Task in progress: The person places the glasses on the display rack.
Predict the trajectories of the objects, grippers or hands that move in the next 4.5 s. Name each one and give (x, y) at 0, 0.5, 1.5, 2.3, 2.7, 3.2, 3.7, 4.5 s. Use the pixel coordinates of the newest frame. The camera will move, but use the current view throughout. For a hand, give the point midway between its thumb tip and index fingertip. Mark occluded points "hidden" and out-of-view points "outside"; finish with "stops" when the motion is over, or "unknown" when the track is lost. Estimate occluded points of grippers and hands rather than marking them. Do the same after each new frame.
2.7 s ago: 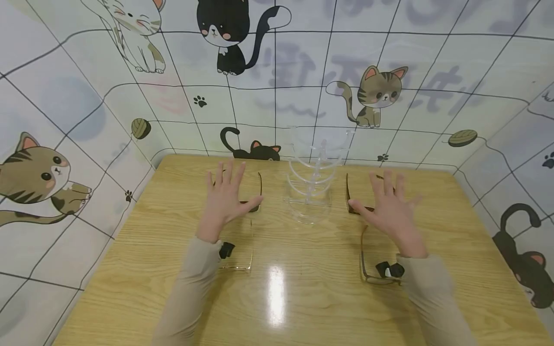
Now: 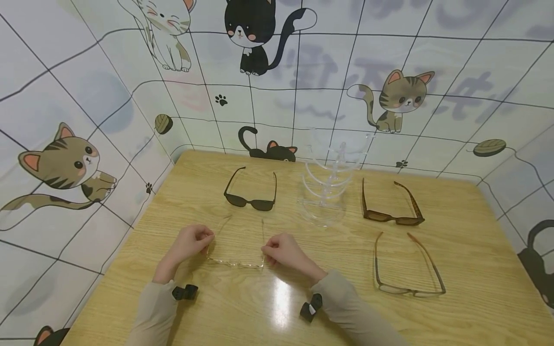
thin gold-framed clear glasses: (235, 262) (248, 259) (294, 251) (318, 235) (323, 223) (324, 208) (325, 202) (326, 200)
left hand: (217, 238) (228, 235) (269, 226) (293, 212) (299, 203) (300, 191) (305, 187) (305, 183)
right hand: (267, 254) (278, 249) (325, 241) (348, 229) (352, 218) (352, 201) (352, 192) (353, 190)

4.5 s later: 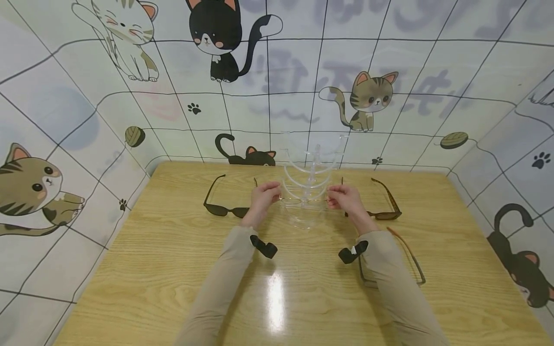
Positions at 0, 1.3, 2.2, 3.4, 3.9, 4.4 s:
left hand: (284, 186) (283, 190) (257, 190) (200, 197) (205, 199) (207, 203)
right hand: (332, 190) (335, 192) (328, 205) (268, 211) (258, 210) (256, 208)

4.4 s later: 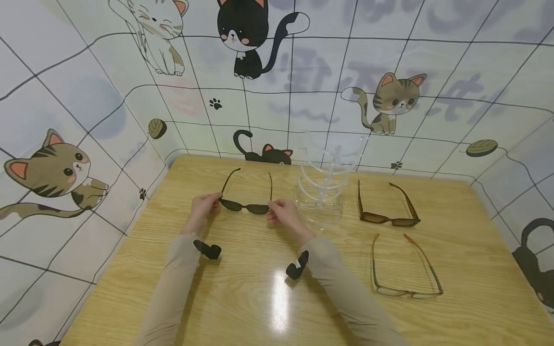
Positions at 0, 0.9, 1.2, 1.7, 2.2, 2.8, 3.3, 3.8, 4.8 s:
black sunglasses: (245, 206) (247, 217) (254, 220) (269, 230) (286, 236) (303, 239) (315, 232) (324, 219) (326, 191)
left hand: (223, 198) (223, 206) (229, 208) (243, 216) (260, 218) (275, 218) (287, 214) (296, 204) (300, 179)
right hand: (271, 205) (277, 213) (285, 218) (303, 231) (321, 239) (338, 243) (351, 234) (359, 218) (358, 189)

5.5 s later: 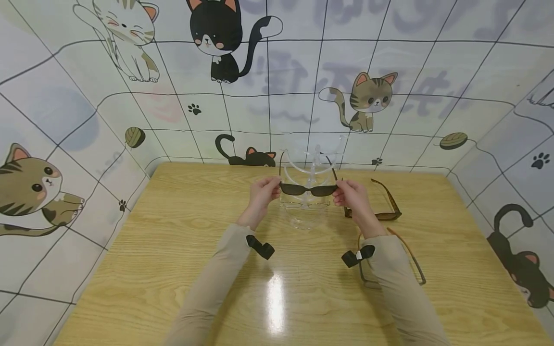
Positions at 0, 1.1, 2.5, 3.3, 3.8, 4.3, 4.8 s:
left hand: (284, 179) (283, 179) (313, 226) (347, 244) (360, 257) (366, 265) (369, 269)
right hand: (339, 185) (341, 184) (380, 228) (413, 246) (427, 254) (431, 262) (429, 267)

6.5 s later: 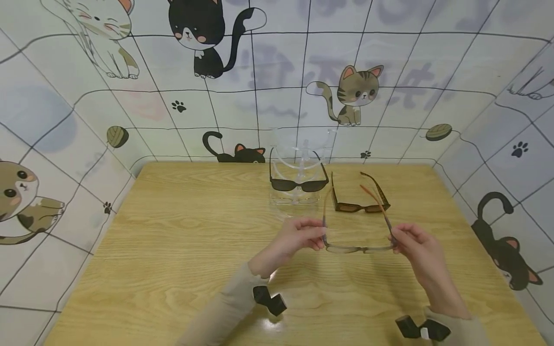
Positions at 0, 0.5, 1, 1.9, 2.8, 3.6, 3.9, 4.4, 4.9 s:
gray-framed glasses with orange temple tips: (360, 249) (349, 241) (330, 232) (306, 208) (304, 178) (301, 171) stops
left hand: (330, 231) (318, 223) (299, 217) (277, 195) (277, 166) (276, 161) (276, 161) (276, 161) (273, 167)
right hand: (396, 231) (386, 219) (367, 209) (342, 187) (336, 160) (332, 157) (332, 157) (332, 157) (338, 162)

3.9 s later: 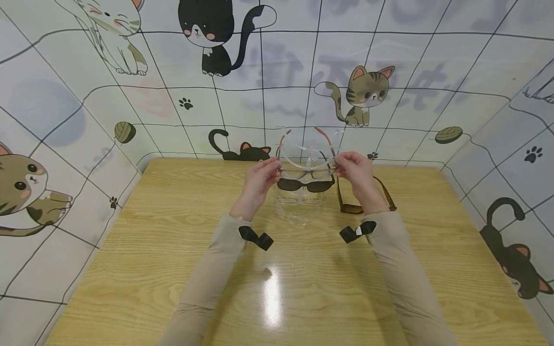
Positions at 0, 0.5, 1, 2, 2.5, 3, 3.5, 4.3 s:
left hand: (282, 161) (282, 161) (280, 167) (295, 201) (310, 209) (331, 215) (345, 211) (346, 207)
right hand: (339, 158) (340, 158) (345, 163) (362, 195) (371, 203) (381, 207) (393, 209) (406, 204)

